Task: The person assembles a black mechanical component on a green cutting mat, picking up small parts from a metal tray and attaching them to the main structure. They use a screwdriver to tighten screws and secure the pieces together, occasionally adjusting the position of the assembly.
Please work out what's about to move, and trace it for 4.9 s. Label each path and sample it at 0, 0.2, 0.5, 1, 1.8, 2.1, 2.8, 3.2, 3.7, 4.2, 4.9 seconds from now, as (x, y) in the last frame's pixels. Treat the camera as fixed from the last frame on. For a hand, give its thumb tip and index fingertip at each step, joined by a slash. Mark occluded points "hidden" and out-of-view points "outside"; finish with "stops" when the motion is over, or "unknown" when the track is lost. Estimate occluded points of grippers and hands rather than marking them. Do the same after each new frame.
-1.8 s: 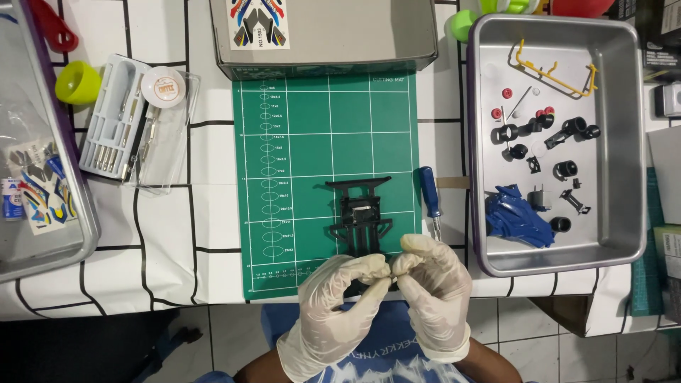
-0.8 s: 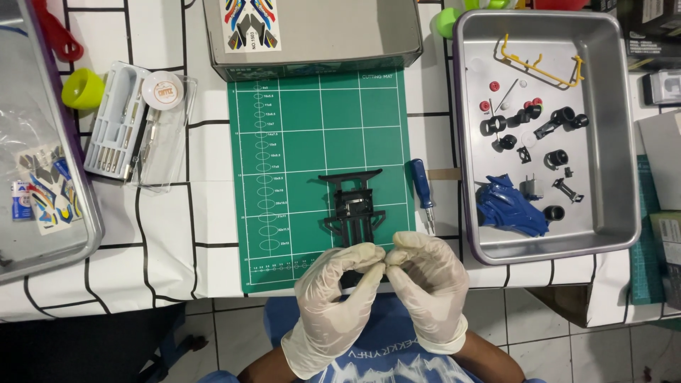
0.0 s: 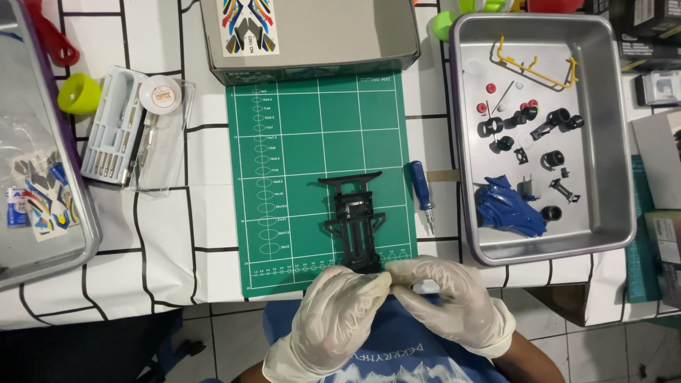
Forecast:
black toy car chassis: (355, 221) (355, 221) (355, 221) (355, 221) (345, 225) (348, 227) (346, 225) (347, 226) (340, 224) (346, 226) (346, 226)
small metal contact: hidden hidden hidden (348, 207) (339, 208) (332, 203) (330, 203) (332, 202) (332, 204) (333, 202) (338, 208)
left hand: (385, 279)/(384, 274) (372, 276)/(372, 269) (364, 272)/(347, 270) (395, 312)/(320, 208) (381, 288)/(320, 208) (379, 292)/(324, 208) (381, 289)/(322, 206) (382, 291)/(323, 205) (320, 239)/(321, 206) (382, 290)/(324, 206) (382, 290)/(325, 208)
right hand: (394, 292)/(393, 269) (381, 292)/(379, 265) (373, 280)/(372, 273) (362, 207)/(361, 207) (364, 219)/(351, 215) (356, 214)/(340, 201) (358, 214)/(342, 204) (353, 220)/(341, 202) (351, 215)/(344, 205) (354, 220)/(346, 200) (352, 218)/(345, 210)

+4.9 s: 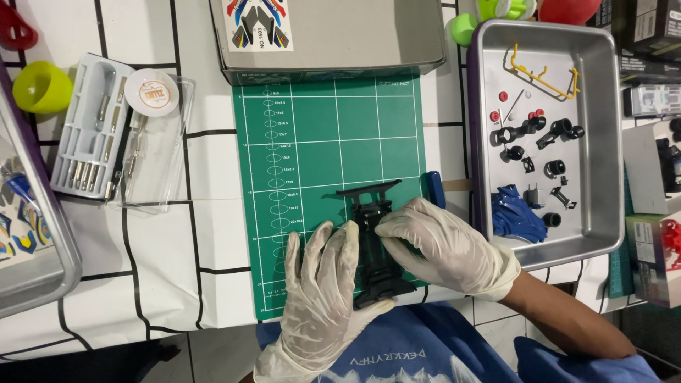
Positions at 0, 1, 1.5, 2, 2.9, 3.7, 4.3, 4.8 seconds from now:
small silver motor: (534, 196) (534, 196) (534, 196) (534, 196) hidden (545, 181) (540, 187) (540, 187)
black plastic bar clip: (563, 198) (563, 198) (563, 198) (563, 198) (563, 198) (562, 191) (562, 186) (570, 186)
small metal contact: (372, 227) hidden hidden (371, 220) (374, 211) stops
left hand: (405, 304)/(352, 224) (407, 310)/(355, 223) (408, 297)/(356, 223) (386, 269)/(354, 224) (393, 302)/(353, 225) (404, 304)/(357, 220) stops
right hand: (381, 234)/(378, 227) (381, 234)/(373, 218) (385, 237)/(376, 221) (399, 229)/(386, 218) (519, 234)/(534, 196) (542, 196)/(547, 169) (563, 200)/(566, 178) (556, 182)/(559, 167)

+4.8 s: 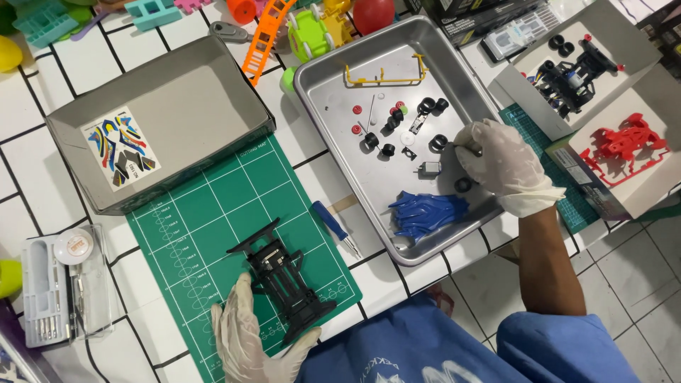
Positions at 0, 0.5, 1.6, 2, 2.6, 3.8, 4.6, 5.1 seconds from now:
black plastic bar clip: (475, 150) hidden (473, 179) stops
thin metal contact strip: hidden hidden hidden (313, 312) hidden (316, 335) (325, 352) (323, 339)
left hand: (324, 330)/(242, 283) (322, 328)/(240, 281) (320, 328)/(239, 288) (312, 325)/(303, 313) (289, 319)/(289, 313) (310, 340)/(312, 340) (326, 352)/(330, 349) (326, 340)/(329, 356)
right hand: (456, 155)/(455, 139) (450, 156)/(444, 150) (438, 231)/(418, 216) (322, 328)/(320, 321) (306, 320)/(287, 293) (321, 333)/(309, 292) (322, 354)/(315, 336) (320, 342)/(315, 337)

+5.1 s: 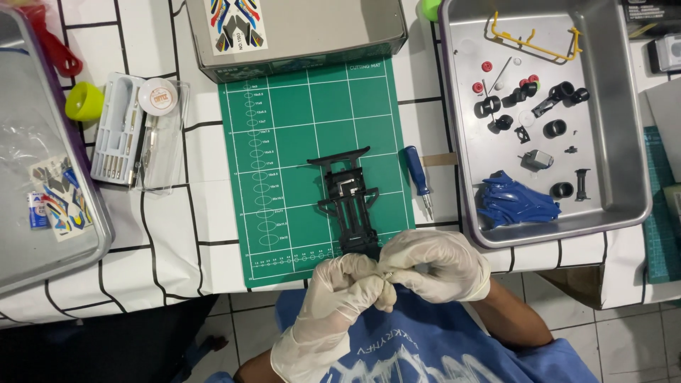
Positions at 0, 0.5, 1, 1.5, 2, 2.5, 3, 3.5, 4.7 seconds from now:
thin metal contact strip: (386, 277) (382, 256) (384, 263) (379, 259) (382, 261) (373, 246) (371, 236) (361, 232) (372, 223)
left hand: (385, 279)/(383, 295) (374, 266)/(370, 269) (378, 270)/(372, 279) (372, 266)/(367, 277) (370, 263)/(377, 265) (372, 253)/(363, 240) (356, 235)/(355, 239) (340, 230)/(333, 214) (355, 209)/(345, 235)
right hand: (390, 276)/(380, 271) (393, 255)/(393, 240) (386, 260)/(390, 249) (394, 247)/(386, 232) (392, 256)/(393, 241) (385, 239)/(392, 217) (385, 240)/(387, 220) (376, 237)/(379, 222) (379, 232)/(380, 220)

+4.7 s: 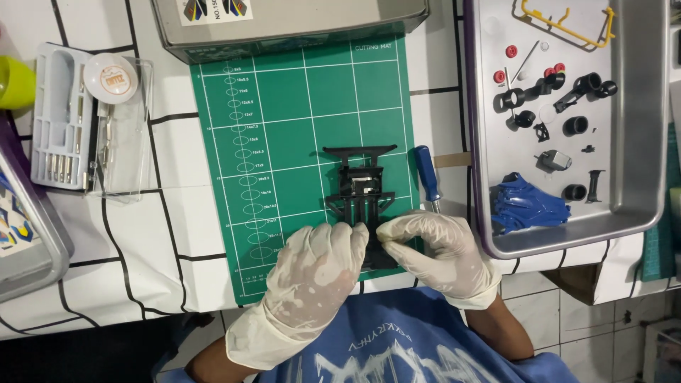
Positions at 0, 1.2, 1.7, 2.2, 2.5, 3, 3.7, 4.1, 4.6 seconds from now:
black toy car chassis: (361, 207) (368, 223) (374, 223) (361, 226) (361, 235) (368, 223) stops
thin metal contact strip: (378, 238) hidden (463, 241) hidden hidden hidden (358, 187) hidden hidden
left hand: (359, 223)/(348, 252) (403, 290)/(371, 256) (372, 257)/(371, 176) (352, 279)/(325, 220) (341, 299)/(309, 241) (386, 329)/(342, 263) (328, 216)/(352, 185) (321, 210)/(350, 180) (325, 206)/(357, 184)
right hand: (386, 249)/(388, 235) (450, 260)/(459, 254) (460, 268)/(487, 231) (431, 266)/(440, 254) (416, 260)/(422, 242) (392, 222)/(402, 215) (366, 195)/(369, 186) (360, 196)/(370, 191) (374, 202)/(388, 196)

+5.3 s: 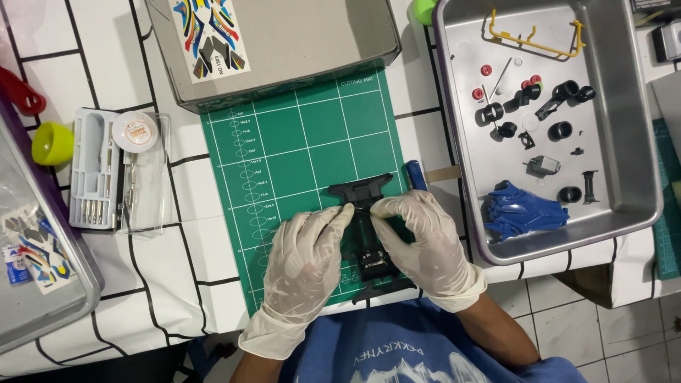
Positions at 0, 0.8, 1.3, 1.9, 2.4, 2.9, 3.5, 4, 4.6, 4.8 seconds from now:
black toy car chassis: (367, 236) (367, 236) (368, 236) (370, 235) (374, 237) (375, 238) (388, 243) (390, 243) (383, 246) (383, 246)
left hand: (327, 225)/(348, 204) (328, 223)/(345, 204) (328, 225)/(351, 203) (332, 225)/(354, 206) (342, 228)/(359, 209) (340, 228)/(356, 212) (338, 224)/(365, 208) (347, 230)/(369, 208) (360, 248)/(361, 230) (414, 296)/(416, 284)
right hand: (374, 215)/(378, 213) (372, 217)/(377, 217) (373, 214)/(375, 216) (377, 211)/(378, 211) (382, 224)/(379, 225) (389, 223)/(384, 224) (595, 173)/(586, 147) (609, 163)/(593, 145) (555, 238)/(561, 223) (417, 304)/(421, 294)

